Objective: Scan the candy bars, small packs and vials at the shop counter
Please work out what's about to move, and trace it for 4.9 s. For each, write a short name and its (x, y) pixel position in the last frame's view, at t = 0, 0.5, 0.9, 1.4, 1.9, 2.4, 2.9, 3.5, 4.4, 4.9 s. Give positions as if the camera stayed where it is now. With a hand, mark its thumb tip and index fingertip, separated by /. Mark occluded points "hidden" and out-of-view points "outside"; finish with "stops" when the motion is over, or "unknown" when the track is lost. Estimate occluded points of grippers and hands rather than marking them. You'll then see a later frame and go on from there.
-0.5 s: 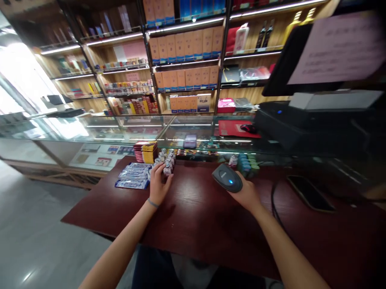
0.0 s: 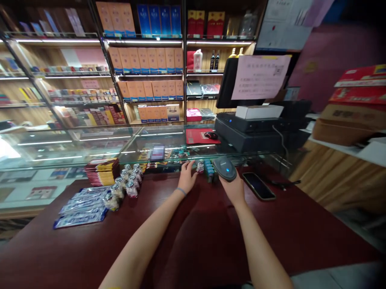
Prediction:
gray handheld barcode scanner: (225, 168) (229, 167) (225, 168) (187, 193) (186, 199) (189, 193) (188, 194) (188, 194) (229, 168) hidden
small clear vial of pink candy: (200, 167) (201, 167) (186, 171) (153, 182) (153, 182) (150, 179) (125, 199) stops
left hand: (195, 173)/(195, 161) (202, 172)/(202, 162) (190, 174)/(185, 164) (149, 182)/(151, 173) (148, 181)/(150, 172) (150, 182)/(143, 168) (129, 204)/(123, 193) (130, 204)/(124, 190) (196, 181)/(195, 169) (209, 182)/(213, 171)
right hand: (219, 175)/(224, 168) (223, 174)/(227, 168) (219, 175)/(223, 168) (189, 201)/(188, 189) (191, 207)/(186, 197) (192, 201)/(189, 192) (190, 202)/(189, 193) (190, 201)/(190, 194) (222, 174)/(226, 167) unknown

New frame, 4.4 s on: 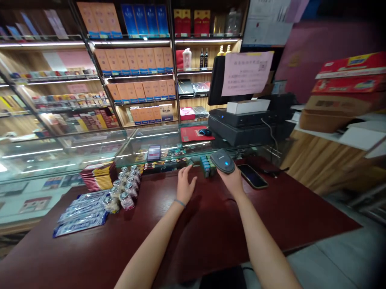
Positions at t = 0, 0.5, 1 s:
left hand: (194, 177)/(191, 165) (206, 177)/(209, 166) (205, 174)/(205, 171)

